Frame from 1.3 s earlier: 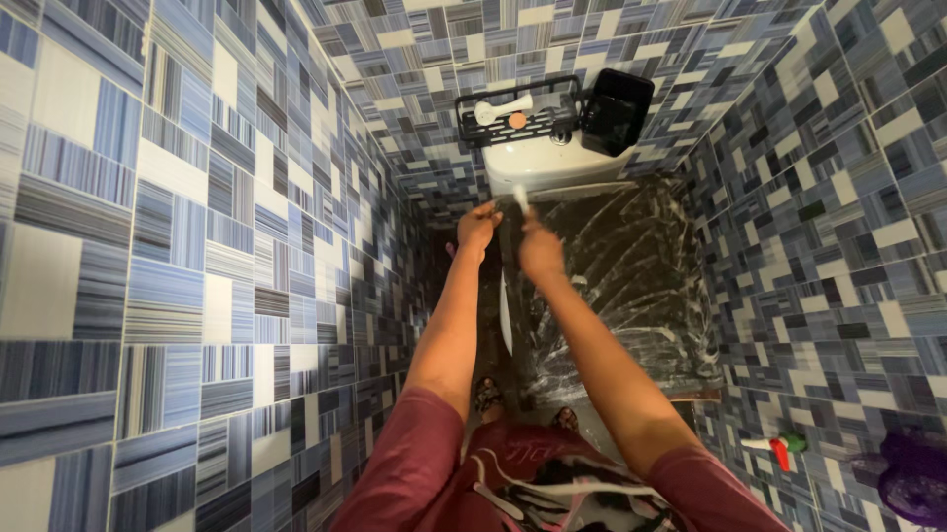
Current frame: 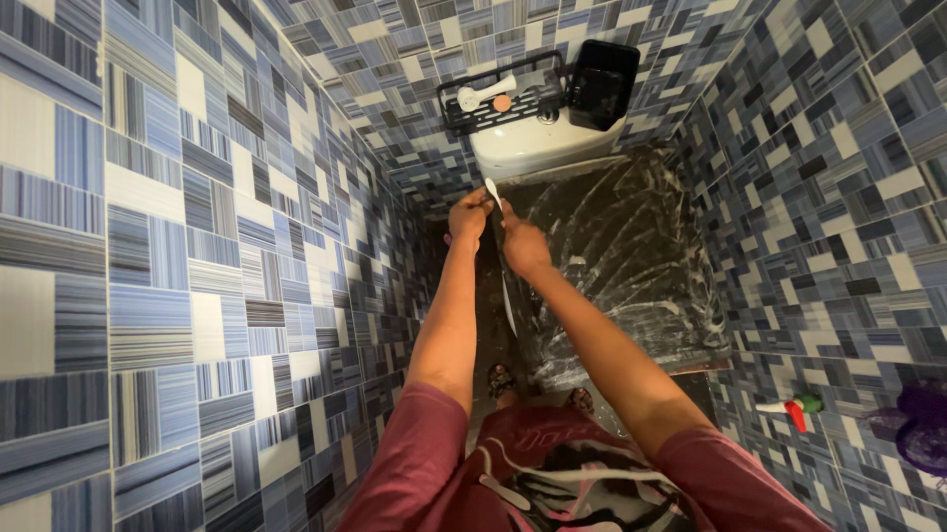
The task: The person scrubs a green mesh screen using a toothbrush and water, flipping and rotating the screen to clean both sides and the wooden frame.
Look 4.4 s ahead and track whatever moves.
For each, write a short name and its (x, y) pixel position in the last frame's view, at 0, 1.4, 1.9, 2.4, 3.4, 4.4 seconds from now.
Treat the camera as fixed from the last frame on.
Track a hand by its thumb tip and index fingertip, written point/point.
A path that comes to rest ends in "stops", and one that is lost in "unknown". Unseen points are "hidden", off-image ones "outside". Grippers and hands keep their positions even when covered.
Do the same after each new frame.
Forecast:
green and white toothbrush: (499, 201) (520, 201) (521, 202) (526, 196) (602, 182) (626, 175)
right hand: (510, 225)/(504, 200) (524, 233)/(525, 199) (532, 227)/(528, 200) (534, 217)/(530, 195) (599, 205)/(604, 183) (625, 194)/(627, 174)

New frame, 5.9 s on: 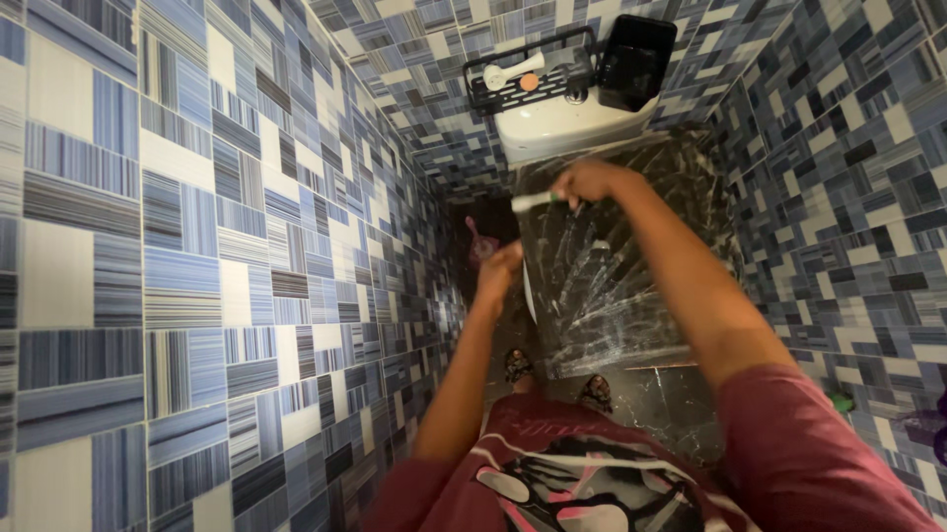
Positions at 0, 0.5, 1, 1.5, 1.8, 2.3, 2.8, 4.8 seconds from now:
green mat-like screen with black back and border: (629, 254) (628, 256) (629, 263) (634, 265) (631, 272) (632, 277) (661, 287) outside
green and white toothbrush: (545, 198) (548, 214) (586, 207) (627, 234) (654, 265) (712, 292) (635, 302) hidden
left hand: (519, 250)/(525, 246) (539, 330)/(532, 320) (544, 334)/(533, 333) (550, 335)/(535, 335) (546, 322)/(525, 330) (543, 284)/(520, 294) (578, 269)/(580, 275) (752, 312)/(739, 305)
right hand: (564, 186)/(552, 183) (570, 209)/(562, 204) (600, 221)/(599, 209) (643, 243)/(648, 234) (669, 278)/(672, 270) (704, 316)/(711, 303) (624, 335)/(640, 317) outside

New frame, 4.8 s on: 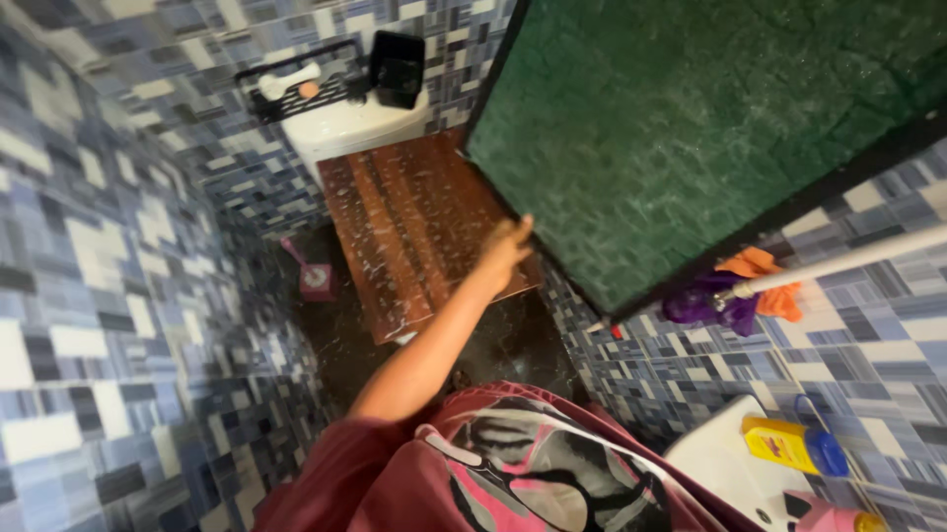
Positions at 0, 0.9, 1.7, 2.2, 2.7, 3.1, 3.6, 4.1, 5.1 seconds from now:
green mat-like screen with black back and border: (695, 133) (477, 224) (446, 244) (449, 255) (459, 279) (462, 288) (467, 296) (458, 289) (456, 284)
green and white toothbrush: hidden (624, 180) (601, 256) (489, 350) (421, 402) (414, 409) (447, 395) (463, 382) (498, 368)
left hand: (527, 216)/(523, 219) (343, 254)/(336, 255) (366, 381)/(363, 376) (364, 388)/(371, 389) (385, 384)/(382, 377) (393, 390)/(392, 384) (423, 386)/(420, 388) (448, 370)/(451, 375) (446, 367)/(450, 372)
right hand: (812, 1)/(840, 3) (611, 201)/(635, 203) (597, 278)/(598, 273) (498, 378)/(497, 362) (441, 431)/(432, 402) (440, 442)/(432, 415) (471, 428)/(466, 402) (487, 410)/(482, 396) (510, 398)/(506, 370)

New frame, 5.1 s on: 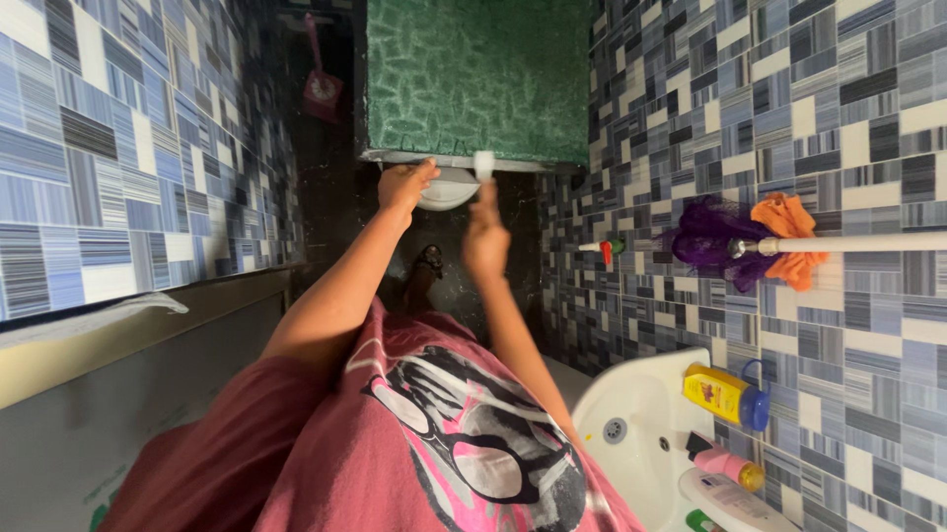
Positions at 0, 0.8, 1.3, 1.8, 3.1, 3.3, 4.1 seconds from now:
green mat-like screen with black back and border: (473, 77) (480, 71) (480, 67) (482, 54) (488, 38) (486, 34) (480, 22)
green and white toothbrush: (485, 176) (526, 166) (478, 156) (451, 145) (397, 107) (400, 127) (401, 38)
left hand: (433, 161)/(432, 172) (402, 153)/(394, 168) (383, 150)/(374, 151) (384, 151)/(378, 152) (387, 140)/(381, 139) (387, 136)/(378, 135) (375, 143)/(364, 146)
right hand: (485, 210)/(492, 180) (523, 187)/(525, 174) (475, 186)/(480, 161) (453, 182)/(455, 151) (407, 143)/(406, 107) (414, 157)/(408, 121) (426, 51)/(411, 44)

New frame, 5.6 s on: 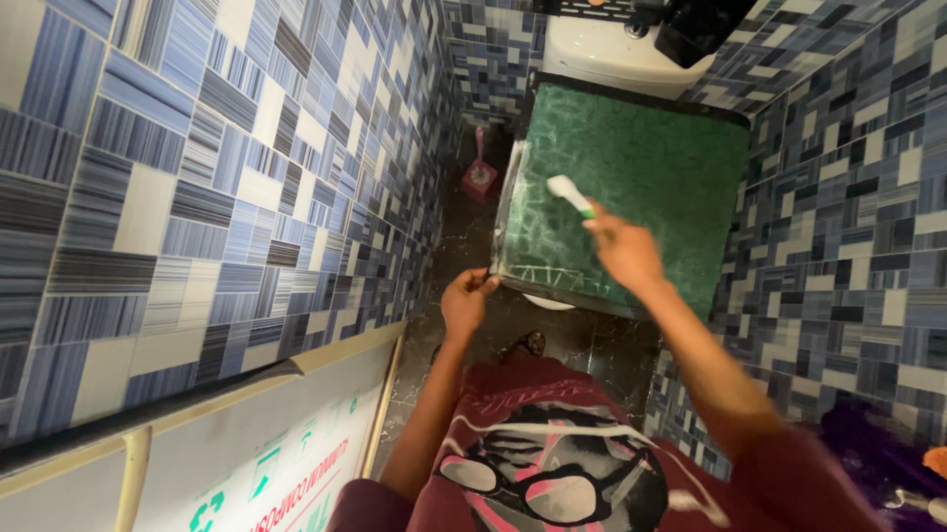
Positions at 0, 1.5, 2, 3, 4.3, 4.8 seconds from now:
green mat-like screen with black back and border: (624, 198) (645, 182) (644, 183) (642, 189) (640, 171) (641, 152)
green and white toothbrush: (577, 201) (566, 176) (559, 200) (571, 169) (577, 114) (570, 76)
left hand: (495, 279)/(483, 273) (573, 288)/(545, 240) (572, 285)/(544, 239) (571, 282)/(546, 240) (559, 236)/(547, 232) (544, 163)/(555, 132)
right hand: (591, 227)/(587, 208) (590, 180)/(579, 170) (583, 202)/(573, 193) (594, 175)/(585, 160) (588, 134)/(589, 125) (579, 101)/(585, 89)

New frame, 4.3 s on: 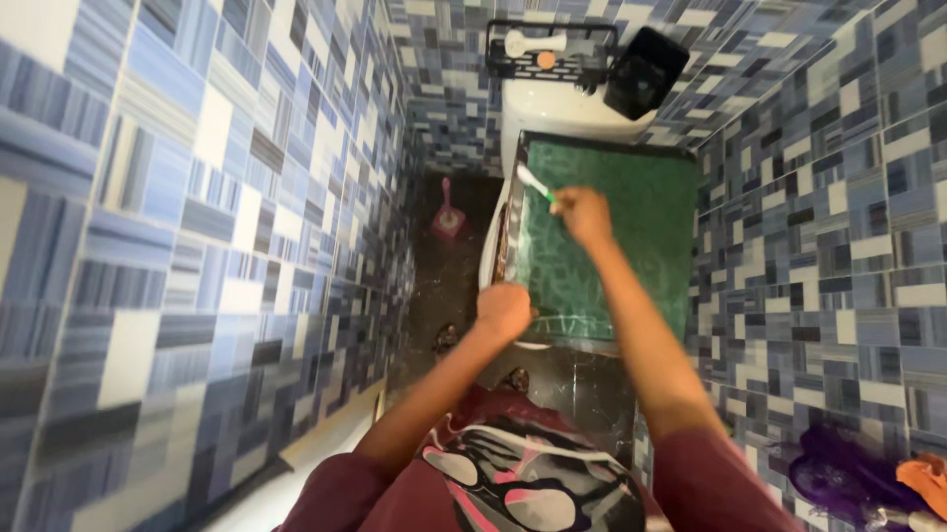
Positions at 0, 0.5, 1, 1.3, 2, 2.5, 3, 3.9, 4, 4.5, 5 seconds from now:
green and white toothbrush: (540, 188) (531, 153) (534, 136) (547, 132) (529, 131) (544, 137) (601, 143) (582, 143) (618, 150) (580, 140) (560, 139)
left hand: (530, 307)/(518, 303) (511, 237)/(520, 207) (511, 238)/(521, 203) (512, 238)/(521, 205) (514, 243)/(523, 207) (512, 239)/(521, 205) (513, 242)/(521, 205) (508, 247)/(521, 206) stops
right hand: (552, 206)/(552, 197) (541, 176)/(546, 165) (539, 158)/(545, 148) (549, 154)/(553, 146) (531, 155)/(538, 143) (550, 160)/(554, 153) (592, 154)/(599, 156) (583, 160)/(588, 158) (608, 163)/(612, 160) (579, 157)/(581, 154) (560, 158)/(567, 157)

